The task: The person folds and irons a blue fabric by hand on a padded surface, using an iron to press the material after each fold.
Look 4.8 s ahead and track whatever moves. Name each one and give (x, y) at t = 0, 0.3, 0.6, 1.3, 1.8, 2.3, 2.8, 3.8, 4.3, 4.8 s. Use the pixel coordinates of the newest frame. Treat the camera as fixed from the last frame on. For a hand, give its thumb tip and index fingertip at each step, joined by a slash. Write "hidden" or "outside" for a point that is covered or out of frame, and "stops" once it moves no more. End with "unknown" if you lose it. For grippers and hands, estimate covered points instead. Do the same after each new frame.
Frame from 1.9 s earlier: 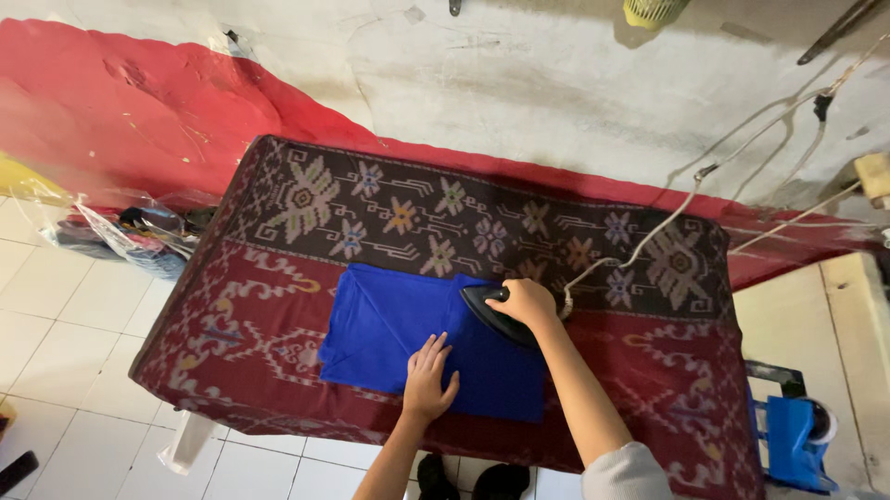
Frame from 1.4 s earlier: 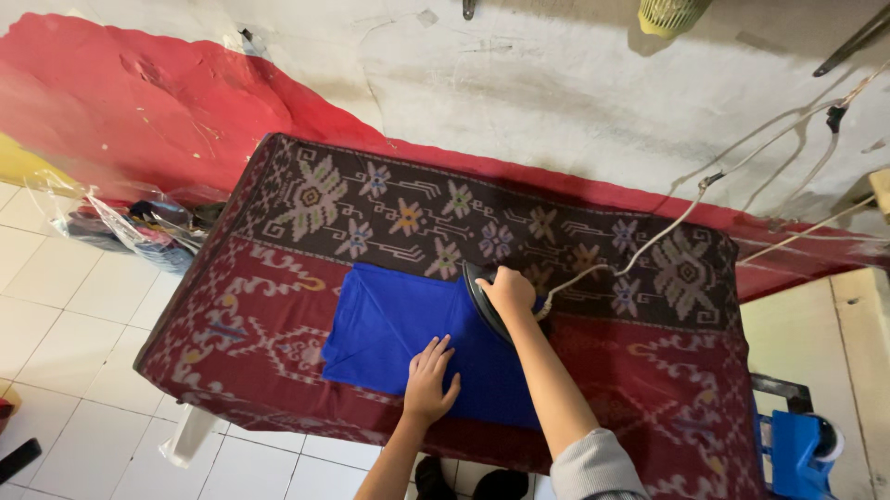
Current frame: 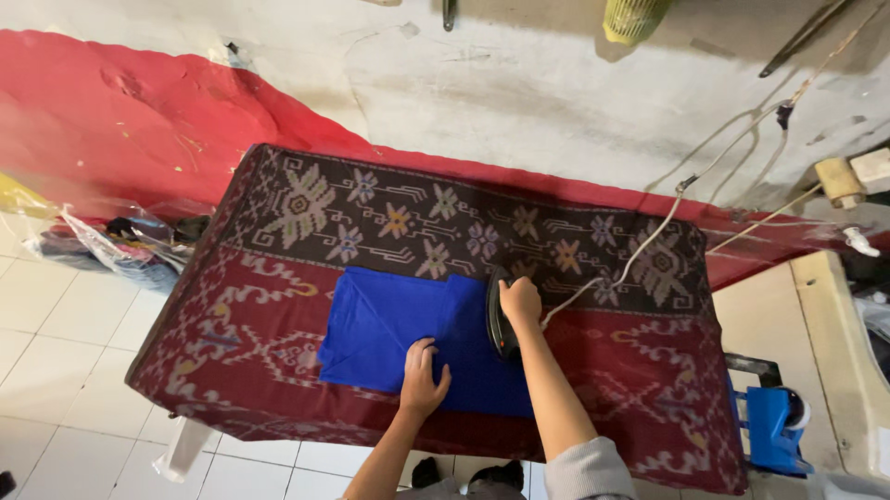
black clothes iron: (503, 314) (500, 343) (503, 374) (489, 366) (472, 324) (462, 347) (451, 306) (454, 359) (438, 367) (430, 376)
left hand: (445, 366)/(437, 350) (439, 363)/(430, 360) (440, 374)/(428, 374) (433, 378)/(427, 376) (434, 380)/(428, 375) (434, 380)/(428, 378) (431, 378)/(425, 376) (394, 375)/(387, 369) (367, 371)/(369, 369) (347, 374)/(353, 373)
right hand: (500, 282)/(518, 290) (497, 314)/(517, 320) (495, 345)/(516, 352) (481, 339)/(501, 347) (463, 292)/(483, 300) (449, 321)/(469, 324) (442, 277)/(463, 278) (442, 337)/(464, 338) (424, 343)/(445, 343) (410, 360)/(432, 347)

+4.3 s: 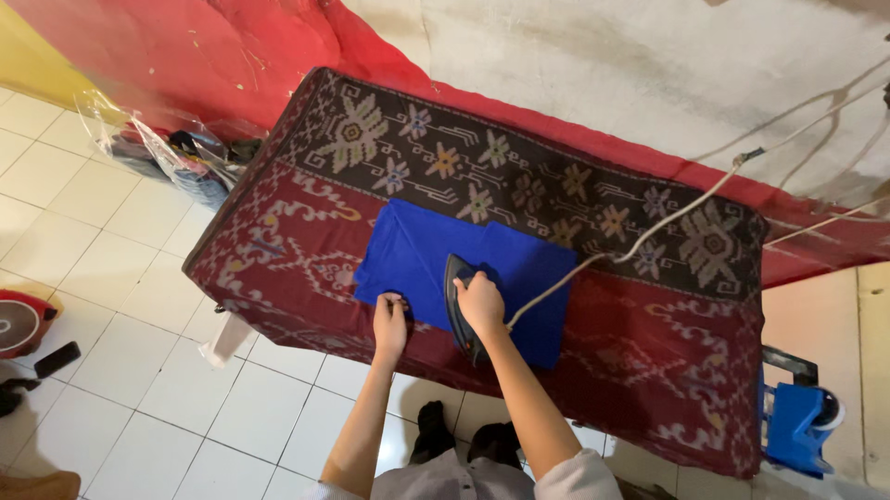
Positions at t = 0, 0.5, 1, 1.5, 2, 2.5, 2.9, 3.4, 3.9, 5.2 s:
black clothes iron: (466, 306) (456, 311) (527, 340) (510, 315) (546, 337) (566, 310) (561, 285) (525, 266) (538, 271) (702, 278)
left hand: (397, 300)/(399, 298) (378, 299)/(384, 300) (457, 322)/(449, 316) (462, 346)/(454, 336) (479, 338)/(465, 313) (488, 331)/(481, 300) (494, 324)/(478, 300) (483, 309)/(481, 292) (484, 298)/(473, 283) (594, 337)/(594, 311)
right hand: (455, 280)/(476, 285) (440, 293)/(462, 286) (516, 331)/(540, 319) (495, 297)/(517, 291) (535, 322)/(554, 314) (563, 284)/(584, 284) (552, 263)/(569, 253) (508, 247)/(528, 234) (526, 249)/(548, 240) (715, 298)/(704, 294)

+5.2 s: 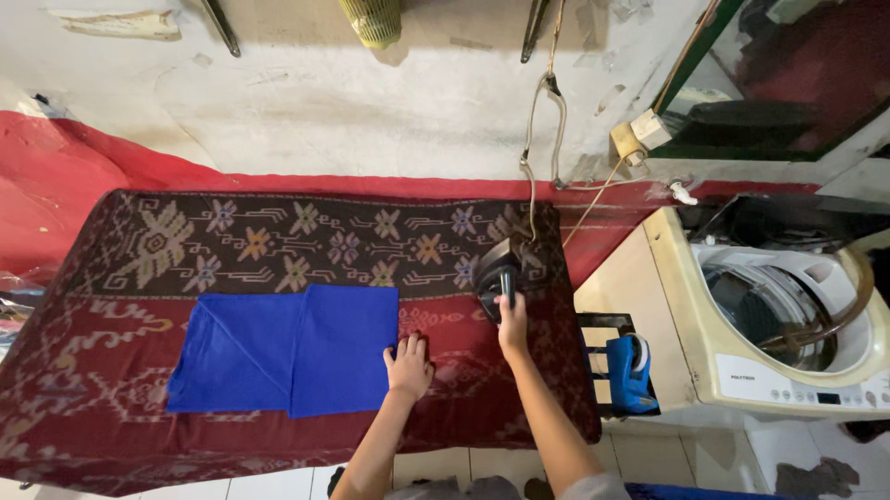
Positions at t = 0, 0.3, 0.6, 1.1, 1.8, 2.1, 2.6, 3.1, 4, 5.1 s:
blue shirt: (286, 350) (286, 350) (286, 350) (286, 350) (282, 352) (274, 345) (275, 343) (272, 347) (277, 346) (331, 345)
black clothes iron: (498, 279) (504, 304) (504, 300) (490, 304) stops
left hand: (429, 366)/(423, 340) (430, 367)/(422, 339) (421, 368)/(414, 347) (328, 408)/(308, 393) (228, 392)/(211, 409) (192, 381)/(195, 384) (161, 381)/(198, 355) (214, 331)/(246, 317) (245, 331)/(268, 320) (349, 347)/(332, 325)
right hand: (505, 294)/(502, 293) (507, 323)/(505, 316) (505, 319)/(512, 316) (400, 342)/(402, 332) (372, 333)/(386, 315) (239, 362)/(244, 325) (223, 356)/(227, 343) (273, 346)/(276, 327) (279, 382)/(287, 347) (374, 352)/(385, 332)

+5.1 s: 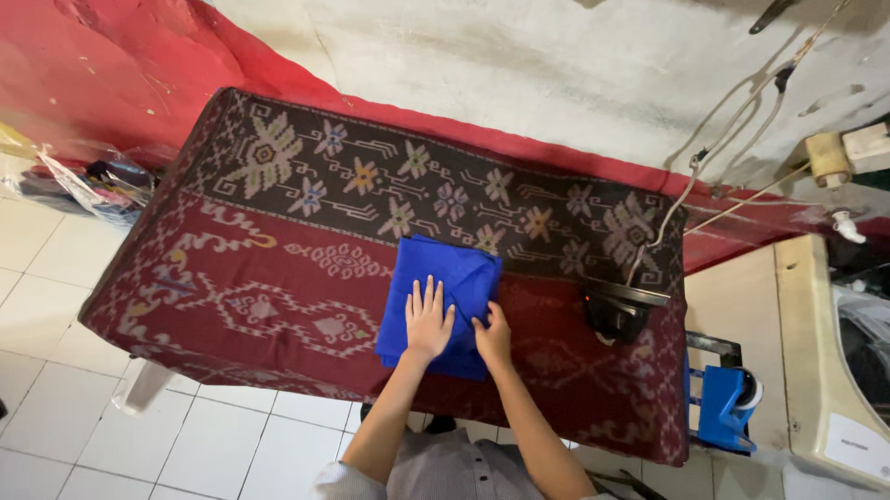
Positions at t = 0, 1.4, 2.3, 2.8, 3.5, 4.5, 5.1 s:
blue shirt: (441, 306) (426, 306) (418, 275) (419, 280) (420, 278) (414, 269) (418, 269)
left hand: (452, 309)/(438, 282) (414, 248)/(417, 230) (380, 284)/(375, 273) (383, 246)/(381, 236) (395, 242)/(392, 223) (398, 289)/(408, 264) (421, 274)/(408, 280)
right hand: (472, 317)/(485, 300) (485, 347)/(482, 362) (470, 255)/(489, 229) (467, 275)/(489, 272) (475, 267)/(500, 266) (425, 273)/(431, 275) (421, 283)/(424, 278)

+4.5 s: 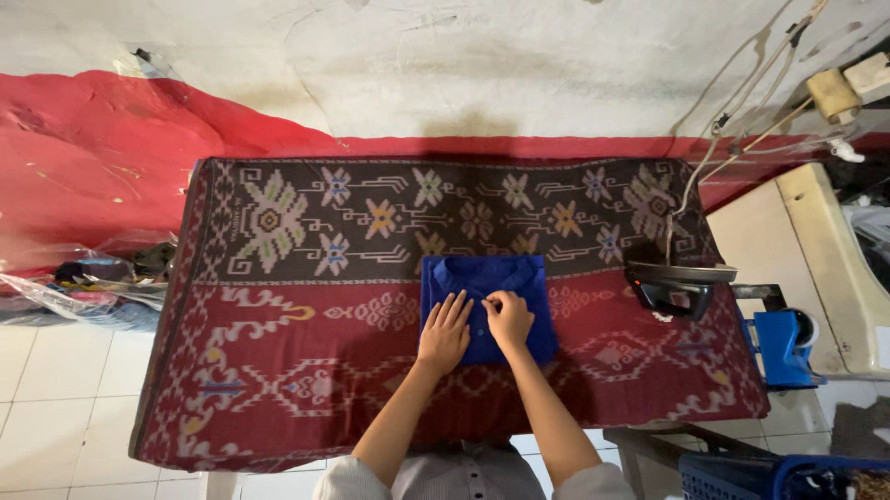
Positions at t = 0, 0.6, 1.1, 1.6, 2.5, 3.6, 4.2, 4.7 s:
left hand: (467, 327)/(469, 299) (480, 303)/(467, 312) (472, 310)/(462, 316) (468, 313)/(465, 318) (473, 313)/(478, 314) (483, 311)/(481, 311) stops

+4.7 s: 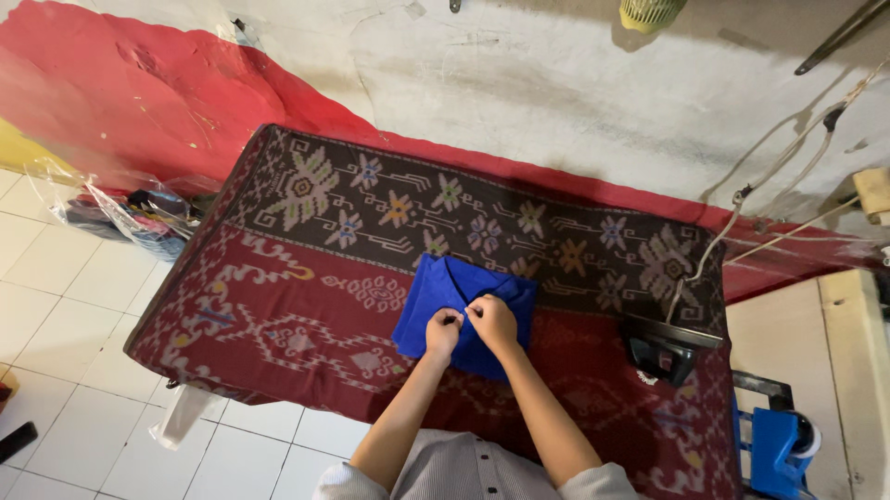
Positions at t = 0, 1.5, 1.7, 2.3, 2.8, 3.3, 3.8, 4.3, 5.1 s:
black clothes iron: (666, 351) (666, 351) (666, 351) (655, 348) (660, 310) (529, 347) (486, 332) (500, 367) (510, 341)
left hand: (463, 316)/(462, 317) (457, 309)/(447, 283) (476, 320)/(474, 302) (582, 367)/(578, 351) (541, 329)/(538, 316) (440, 341)/(416, 318) (431, 343)/(414, 320) (430, 339)/(433, 311) (450, 321)/(448, 292)
right hand: (466, 310)/(473, 310) (492, 315)/(519, 293) (558, 341)/(573, 338) (646, 367)/(659, 365) (659, 331)/(660, 330) (527, 330)/(533, 344) (482, 307)/(502, 318) (500, 335)/(524, 345) (516, 306)/(535, 320)

